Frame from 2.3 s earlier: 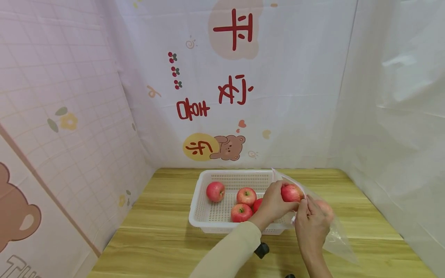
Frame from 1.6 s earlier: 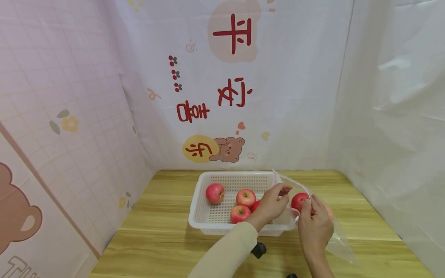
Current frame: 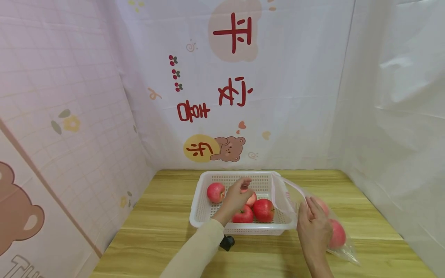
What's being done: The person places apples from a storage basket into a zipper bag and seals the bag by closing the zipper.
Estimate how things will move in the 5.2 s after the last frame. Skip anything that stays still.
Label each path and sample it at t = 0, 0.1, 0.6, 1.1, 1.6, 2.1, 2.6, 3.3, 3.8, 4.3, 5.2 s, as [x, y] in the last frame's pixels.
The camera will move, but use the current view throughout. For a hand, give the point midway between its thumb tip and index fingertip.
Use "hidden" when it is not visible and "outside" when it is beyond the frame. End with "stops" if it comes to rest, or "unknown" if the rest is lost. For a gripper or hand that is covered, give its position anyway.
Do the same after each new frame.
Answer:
red apple: [243, 215] [243, 215] [243, 215] [243, 215] [243, 215] [243, 215] [243, 215] [242, 214] [244, 215] [240, 209] [246, 192]
left hand: [254, 186] [251, 187] [240, 192] [238, 199] [240, 204] [242, 209] [242, 212] [243, 215] [246, 216] [242, 206] [249, 189]

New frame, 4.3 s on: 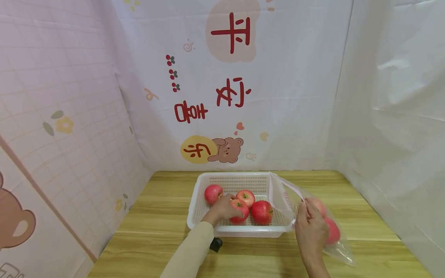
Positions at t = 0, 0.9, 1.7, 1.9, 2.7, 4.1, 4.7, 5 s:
red apple: [238, 212] [245, 194] [260, 184] [265, 183] [284, 190] hidden hidden hidden
left hand: [241, 208] [247, 191] [261, 179] [268, 178] [287, 187] [264, 183] [250, 178] [238, 173]

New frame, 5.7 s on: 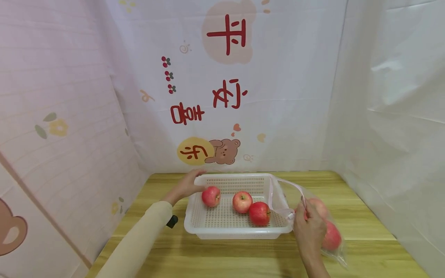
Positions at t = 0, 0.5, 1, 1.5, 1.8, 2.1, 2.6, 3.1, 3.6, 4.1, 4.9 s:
pinkish-red apple: [211, 197] [211, 197] [211, 196] [211, 196] [211, 198] [212, 198] [213, 194] [217, 183] [233, 177] [252, 177] [277, 188]
left hand: [207, 180] [209, 188] [215, 192] [214, 196] [214, 199] [215, 200] [216, 195] [220, 184] [236, 175] [255, 175] [281, 184]

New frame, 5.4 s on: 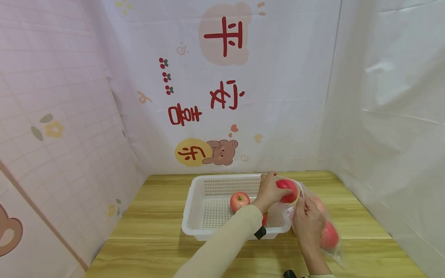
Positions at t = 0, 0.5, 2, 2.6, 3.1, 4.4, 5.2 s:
pinkish-red apple: [286, 191] [291, 201] stops
left hand: [286, 184] [272, 179] [250, 176] [244, 187] [243, 194] [243, 203] [238, 194]

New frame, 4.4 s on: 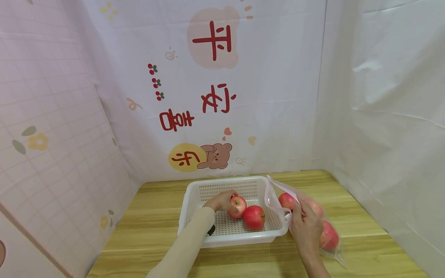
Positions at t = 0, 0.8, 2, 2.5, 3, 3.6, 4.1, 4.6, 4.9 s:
red and yellow apple: [236, 206] [231, 200] [241, 189] [252, 189] [265, 191] [282, 194] hidden hidden hidden
left hand: [239, 206] [233, 198] [245, 185] [256, 185] [270, 186] [285, 191] [275, 187] [265, 187] [258, 194]

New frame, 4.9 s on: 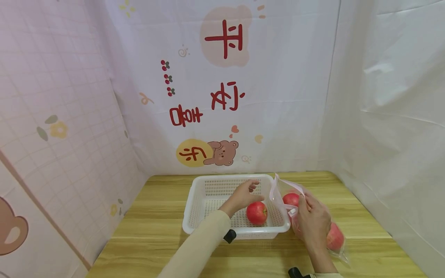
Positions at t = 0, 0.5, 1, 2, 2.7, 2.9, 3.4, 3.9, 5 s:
deep red apple: [257, 213] [257, 213] [257, 213] [258, 214] [258, 210] [256, 204] [253, 195] [255, 188] [279, 187]
left hand: [263, 192] [257, 204] [260, 207] [261, 213] [262, 210] [260, 203] [255, 193] [257, 184] [283, 184]

